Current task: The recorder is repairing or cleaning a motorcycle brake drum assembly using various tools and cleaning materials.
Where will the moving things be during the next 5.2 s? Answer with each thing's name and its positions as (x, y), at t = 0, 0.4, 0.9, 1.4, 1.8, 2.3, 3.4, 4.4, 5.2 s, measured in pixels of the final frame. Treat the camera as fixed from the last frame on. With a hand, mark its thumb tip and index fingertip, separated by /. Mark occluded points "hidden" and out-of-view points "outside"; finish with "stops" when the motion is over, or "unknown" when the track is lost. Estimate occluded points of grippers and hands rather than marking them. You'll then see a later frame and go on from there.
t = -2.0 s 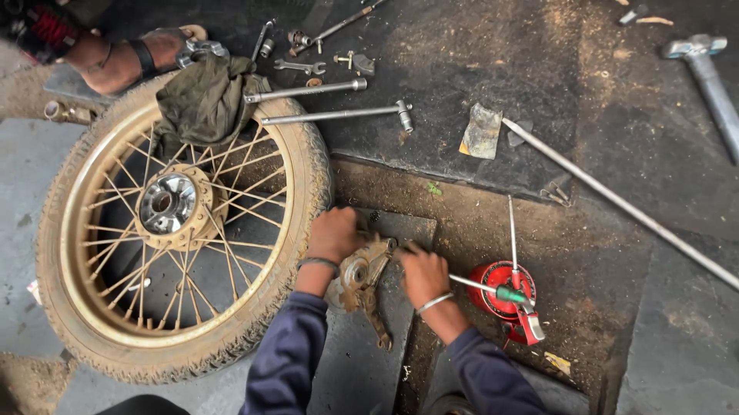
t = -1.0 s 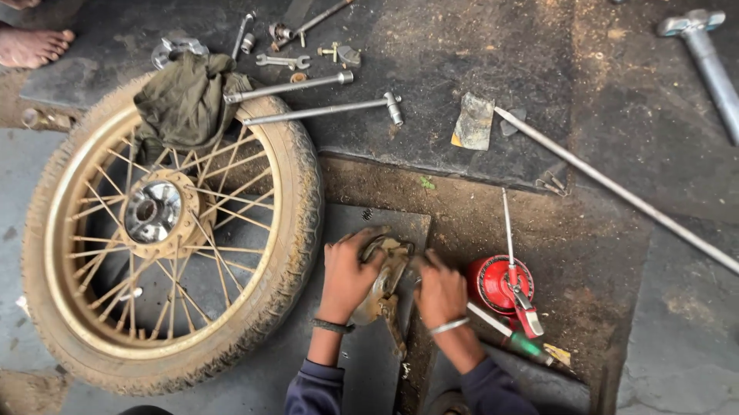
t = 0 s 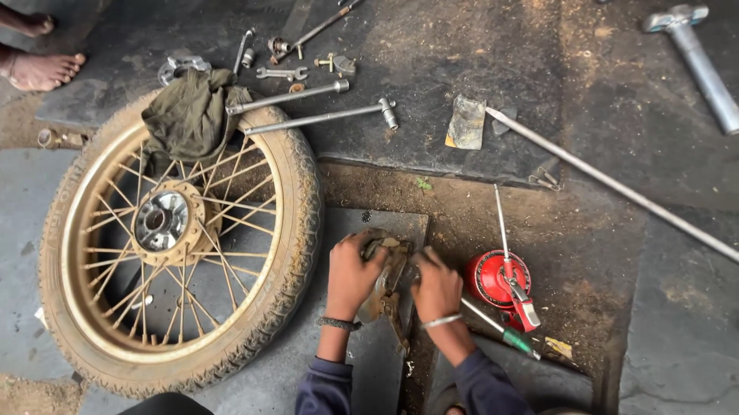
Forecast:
long screwdriver with green handle: (477, 312) (469, 310) (464, 324) (486, 280) (486, 274) (481, 291) (458, 303) (473, 333) (461, 344)
left hand: (384, 248)/(382, 234) (384, 246)/(380, 233) (384, 247)/(379, 236) (382, 246)/(381, 236) (389, 245)/(381, 232) (387, 244)/(383, 233) (355, 237)/(358, 234) (383, 230)/(379, 229) (385, 233)/(380, 225)
right hand: (420, 287)/(414, 260) (417, 283)/(416, 254) (421, 275)/(415, 262) (421, 271)/(412, 250) (421, 270)/(416, 253) (418, 271)/(412, 253) (407, 281)/(391, 262) (411, 311)/(401, 299) (414, 316)/(401, 299)

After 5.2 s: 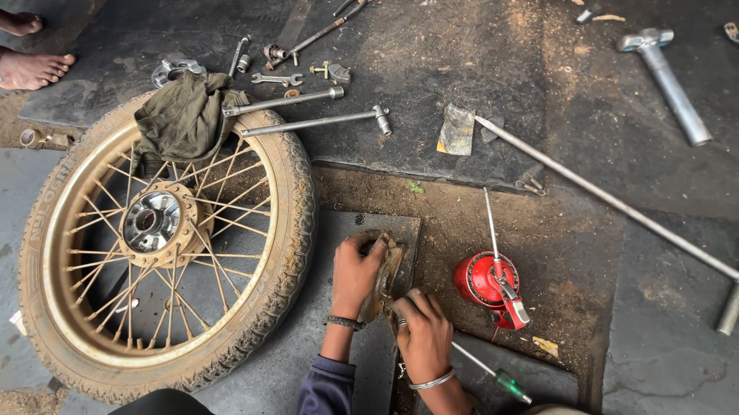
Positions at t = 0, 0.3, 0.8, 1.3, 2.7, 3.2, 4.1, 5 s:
long screwdriver with green handle: (458, 348) (460, 348) (463, 340) (466, 331) (456, 340) (466, 352) (457, 308) (464, 323)
left hand: (384, 239)/(379, 232) (385, 236)/(379, 232) (384, 237)/(378, 233) (384, 249)/(381, 235) (374, 250)/(370, 240) (379, 255)/(375, 239) (355, 270)/(354, 263) (356, 272)/(354, 262)
right hand: (412, 322)/(399, 305) (412, 319)/(399, 300) (413, 314)/(400, 293) (410, 307)/(400, 285) (406, 295)/(407, 289) (412, 322)/(405, 298) (406, 294)/(397, 272) (402, 299)/(392, 281)

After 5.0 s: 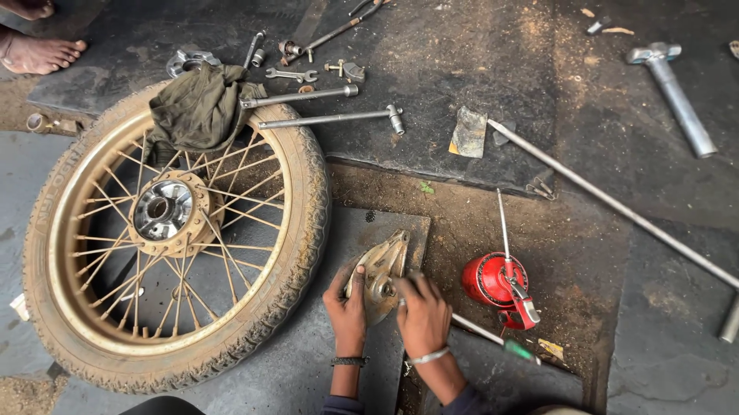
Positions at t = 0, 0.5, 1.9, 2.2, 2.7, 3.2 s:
long screwdriver with green handle: (465, 323) (468, 321) (455, 339) (454, 331) stops

